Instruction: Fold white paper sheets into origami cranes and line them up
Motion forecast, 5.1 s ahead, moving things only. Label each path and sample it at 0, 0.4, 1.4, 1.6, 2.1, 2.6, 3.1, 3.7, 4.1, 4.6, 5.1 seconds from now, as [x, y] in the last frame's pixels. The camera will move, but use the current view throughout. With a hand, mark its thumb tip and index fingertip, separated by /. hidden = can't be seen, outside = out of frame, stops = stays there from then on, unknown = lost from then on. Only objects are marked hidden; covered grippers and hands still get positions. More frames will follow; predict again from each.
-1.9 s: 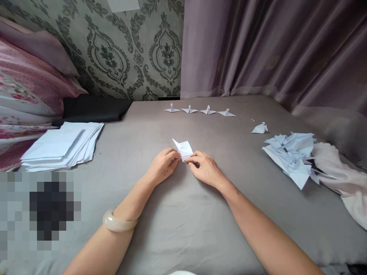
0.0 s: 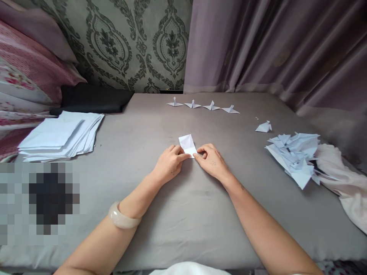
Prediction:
left hand: [181, 158]/[192, 156] [181, 154]/[182, 147] [184, 154]/[181, 157] [185, 152]/[183, 153] [171, 156]/[181, 146] [178, 150]/[178, 140] [184, 156]/[189, 157] [184, 157]/[193, 157] [178, 160]/[196, 158] [182, 160]/[196, 157] [175, 155]/[185, 152]
right hand: [195, 154]/[197, 154] [195, 154]/[194, 153] [194, 155]/[194, 158] [195, 154]/[196, 157] [198, 157]/[191, 158] [196, 163]/[190, 162] [202, 165]/[194, 170] [197, 155]/[196, 150] [203, 153]/[200, 147] [200, 153]/[198, 148] [202, 152]/[193, 153]

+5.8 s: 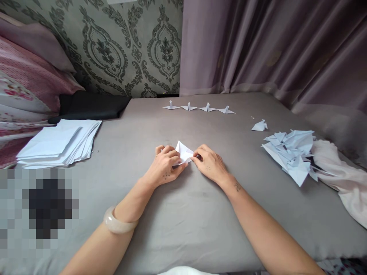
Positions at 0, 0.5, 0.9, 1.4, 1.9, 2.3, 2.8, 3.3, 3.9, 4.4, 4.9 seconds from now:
left hand: [185, 164]/[182, 165] [180, 156]/[180, 145] [185, 163]/[188, 162] [187, 166]/[195, 161] [176, 154]/[181, 145] [177, 157]/[179, 147] [186, 164]/[184, 165] [179, 160]/[183, 153] [180, 155]/[181, 151] [183, 163]/[189, 162] [182, 164]/[191, 162]
right hand: [193, 157]/[194, 158] [195, 161]/[190, 163] [198, 163]/[190, 165] [204, 163]/[198, 164] [195, 158]/[190, 155] [197, 154]/[189, 156] [194, 161]/[194, 163] [195, 159]/[190, 160] [198, 165]/[188, 167] [201, 168]/[191, 170] [201, 163]/[197, 166]

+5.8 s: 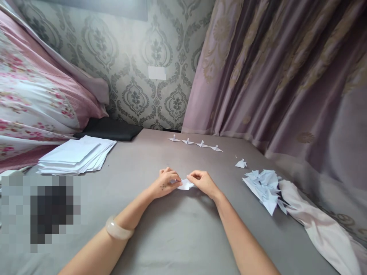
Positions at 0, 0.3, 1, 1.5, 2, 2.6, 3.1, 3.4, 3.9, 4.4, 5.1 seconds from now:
partly folded white origami paper: [185, 184] [178, 158] [170, 161] [172, 163] [171, 165] [173, 167] [173, 167] [172, 170] [172, 169] [174, 174] [174, 168]
left hand: [183, 182]/[181, 184] [172, 158]/[173, 160] [167, 162]/[165, 157] [169, 165]/[169, 160] [168, 165]/[169, 162] [169, 166]/[172, 164] [171, 167]/[172, 168] [172, 168]/[171, 170] [172, 166]/[169, 166] [175, 173]/[172, 171] [175, 171]/[171, 173]
right hand: [187, 175]/[187, 180] [201, 153]/[198, 155] [175, 165]/[177, 159] [178, 166]/[177, 162] [179, 165]/[177, 164] [178, 166]/[176, 165] [175, 167]/[174, 167] [174, 169]/[175, 168] [172, 171]/[172, 166] [175, 168]/[176, 164] [175, 167]/[173, 168]

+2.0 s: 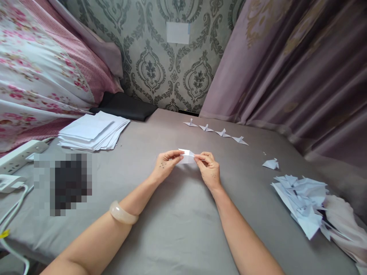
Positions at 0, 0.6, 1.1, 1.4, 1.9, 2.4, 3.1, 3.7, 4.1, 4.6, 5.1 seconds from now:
partly folded white origami paper: [188, 157] [189, 160] [189, 161] [188, 163] [188, 163] [189, 168] [190, 161] stops
left hand: [184, 157]/[184, 153] [185, 158]/[188, 156] [187, 160]/[188, 160] [189, 162]/[187, 163] [188, 159]/[184, 158] [192, 169]/[187, 164] [192, 166]/[186, 166] [191, 163]/[188, 159] stops
right hand: [197, 158]/[194, 156] [195, 159]/[193, 158] [192, 161]/[191, 161] [191, 162]/[191, 162] [188, 165]/[189, 158] [191, 161]/[192, 156] stops

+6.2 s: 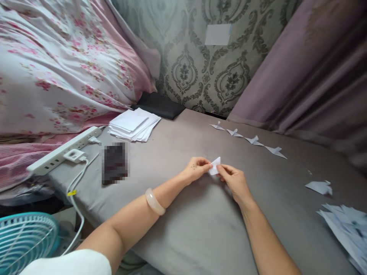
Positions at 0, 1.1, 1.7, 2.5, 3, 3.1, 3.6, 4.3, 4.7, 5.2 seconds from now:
partly folded white origami paper: [215, 167] [213, 171] [212, 173] [216, 173] [216, 167] [216, 167] [210, 173] stops
left hand: [215, 166]/[213, 169] [206, 170]/[210, 173] [208, 172]/[209, 168] [216, 171]/[214, 170] [212, 164]/[212, 165] [210, 165]/[211, 165] [203, 173]/[208, 174] [207, 170]/[207, 174] stops
right hand: [217, 165]/[215, 165] [219, 178]/[213, 176] [214, 175]/[216, 173] [216, 175]/[214, 173] [221, 168]/[218, 168] [222, 169]/[218, 168] [219, 180]/[213, 178] [217, 175]/[215, 180] stops

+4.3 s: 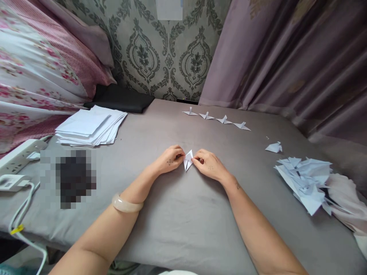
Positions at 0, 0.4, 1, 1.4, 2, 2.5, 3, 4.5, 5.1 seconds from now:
partly folded white origami paper: [188, 160] [188, 159] [188, 159] [189, 159] [189, 160] [189, 160] [188, 159] [196, 154] [192, 155]
left hand: [184, 157]/[185, 161] [184, 156]/[185, 159] [185, 156]/[184, 159] [187, 156]/[184, 159] [186, 155]/[187, 155] [187, 160]/[190, 162] [187, 162]/[187, 155] [191, 157]/[191, 152] [191, 157]/[190, 156]
right hand: [193, 159]/[193, 164] [193, 157]/[193, 160] [193, 158]/[193, 162] [192, 158]/[193, 162] [193, 158]/[192, 157] [196, 168]/[188, 162] [198, 166]/[188, 163] [202, 154]/[198, 157] [195, 157]/[193, 158]

